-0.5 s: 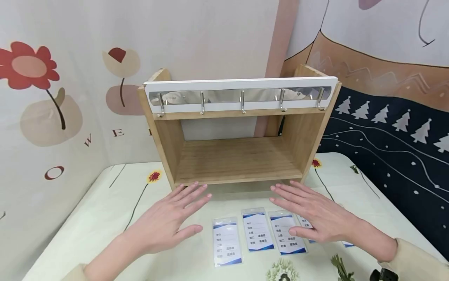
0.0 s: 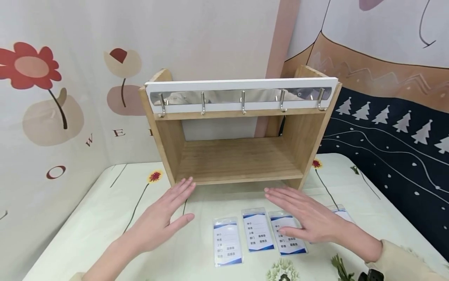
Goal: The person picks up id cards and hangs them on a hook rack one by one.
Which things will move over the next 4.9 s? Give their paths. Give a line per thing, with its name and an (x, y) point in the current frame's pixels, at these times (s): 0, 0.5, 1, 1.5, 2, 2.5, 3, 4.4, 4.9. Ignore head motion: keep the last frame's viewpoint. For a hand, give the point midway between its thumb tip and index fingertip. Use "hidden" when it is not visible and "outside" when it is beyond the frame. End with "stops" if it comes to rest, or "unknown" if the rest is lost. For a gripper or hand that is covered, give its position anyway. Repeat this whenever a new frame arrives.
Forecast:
blue and white ID card in clear sleeve: (227, 242) (227, 242) (227, 242) (227, 242) (227, 242) (227, 242) (227, 242) (225, 227) (222, 208)
left hand: (188, 200) (165, 189) (156, 189) (163, 192) (167, 195) (170, 196) stops
right hand: (266, 213) (256, 212) (242, 216) (232, 218) (227, 223) (225, 225) (227, 228) (224, 209) (222, 193)

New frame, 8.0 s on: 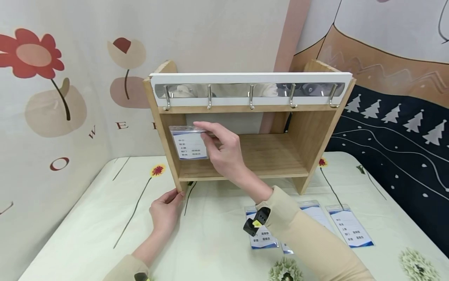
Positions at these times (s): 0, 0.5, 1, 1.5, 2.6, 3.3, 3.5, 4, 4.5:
blue and white ID card in clear sleeve: (189, 143) (182, 140) (166, 139) (168, 133) (163, 137) (163, 138) (166, 137) (168, 134) (168, 134)
right hand: (191, 129) (183, 125) (168, 123) (170, 114) (166, 111) (167, 110) (169, 111) (179, 120) (229, 172)

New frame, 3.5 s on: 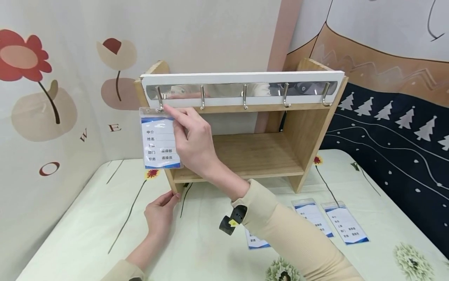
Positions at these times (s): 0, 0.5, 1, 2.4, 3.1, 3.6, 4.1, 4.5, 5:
blue and white ID card in clear sleeve: (255, 237) (255, 237) (255, 237) (255, 237) (255, 237) (265, 227) (261, 223) (260, 221) (259, 216)
right hand: (162, 113) (172, 121) (224, 173) (253, 211) (252, 212) (252, 211) (247, 205) (246, 202) (245, 198)

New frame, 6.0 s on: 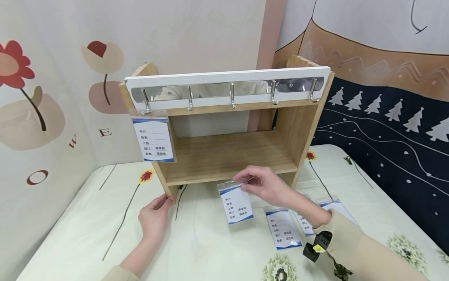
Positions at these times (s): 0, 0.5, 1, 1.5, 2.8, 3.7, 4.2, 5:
blue and white ID card in clear sleeve: (236, 203) (231, 191) (226, 180) (220, 170) (197, 139) (193, 138) (193, 139) (194, 134)
right hand: (232, 186) (229, 175) (221, 167) (216, 155) (197, 119) (192, 110) (192, 111) (205, 127)

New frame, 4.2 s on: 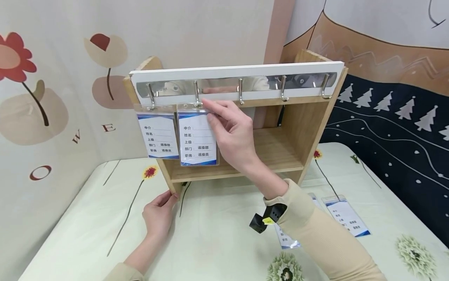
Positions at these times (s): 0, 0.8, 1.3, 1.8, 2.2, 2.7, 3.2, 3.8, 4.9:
right hand: (199, 108) (211, 124) (233, 144) (249, 175) (269, 189) (279, 197) (282, 206) (281, 209) (280, 211)

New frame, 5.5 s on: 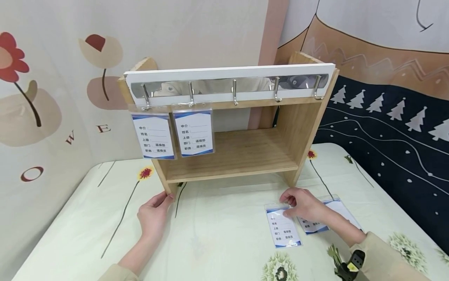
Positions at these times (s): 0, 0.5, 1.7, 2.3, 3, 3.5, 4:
blue and white ID card in clear sleeve: (283, 226) (282, 224) (275, 220) (274, 220) (270, 219) (269, 219) (267, 211)
right hand: (276, 209) (275, 206) (268, 199) (267, 198) (264, 199) (263, 199) (264, 193)

